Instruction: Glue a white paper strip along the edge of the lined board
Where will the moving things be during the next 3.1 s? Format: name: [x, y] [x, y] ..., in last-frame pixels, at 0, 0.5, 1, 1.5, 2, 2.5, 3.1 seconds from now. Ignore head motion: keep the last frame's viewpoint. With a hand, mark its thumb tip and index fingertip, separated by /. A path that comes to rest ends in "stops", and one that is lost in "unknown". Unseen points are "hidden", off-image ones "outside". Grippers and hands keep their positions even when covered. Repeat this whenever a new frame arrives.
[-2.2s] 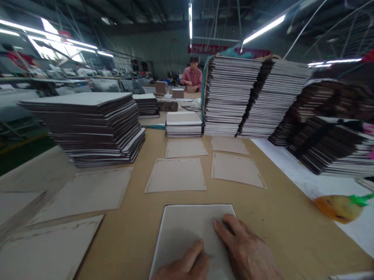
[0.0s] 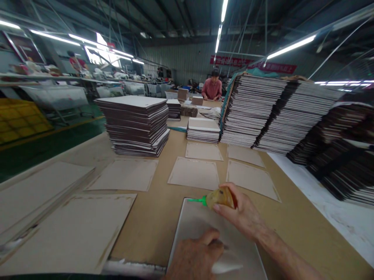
amber glue bottle with green nozzle: [220, 199] [210, 194] [204, 189] [221, 189] [204, 186] [206, 187] [253, 196]
left hand: [214, 272]/[224, 257] [211, 275]/[223, 258] [209, 276]/[225, 256] [206, 277]/[223, 254] stops
right hand: [216, 205]/[219, 192] [208, 201]/[211, 197] [202, 195]/[208, 193] [218, 193]/[223, 194] [200, 191]/[205, 189] [206, 191]/[208, 190] [252, 198]/[256, 202]

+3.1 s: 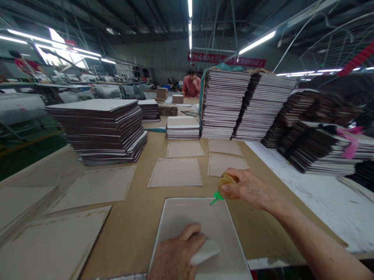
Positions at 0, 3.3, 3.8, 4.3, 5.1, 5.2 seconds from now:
amber glue bottle with green nozzle: [227, 185] [318, 198] stops
bunch of white paper strips: [205, 251] hidden hidden [203, 251] [186, 227] [188, 225]

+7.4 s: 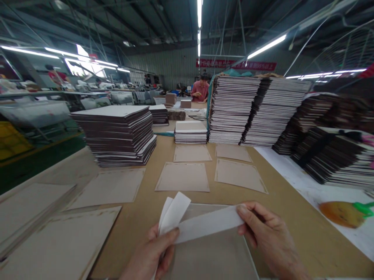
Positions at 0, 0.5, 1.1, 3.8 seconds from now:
bunch of white paper strips: [169, 219] [156, 221] [165, 207] [171, 209]
single white paper strip: [209, 223] [204, 236] [205, 215] [203, 211]
left hand: [180, 225]/[179, 236] [169, 224]/[163, 244] [177, 206]/[172, 207] [173, 205]/[176, 209]
right hand: [238, 207]/[236, 217] [240, 227]/[241, 241] [234, 212]/[237, 224] [234, 210]/[232, 215]

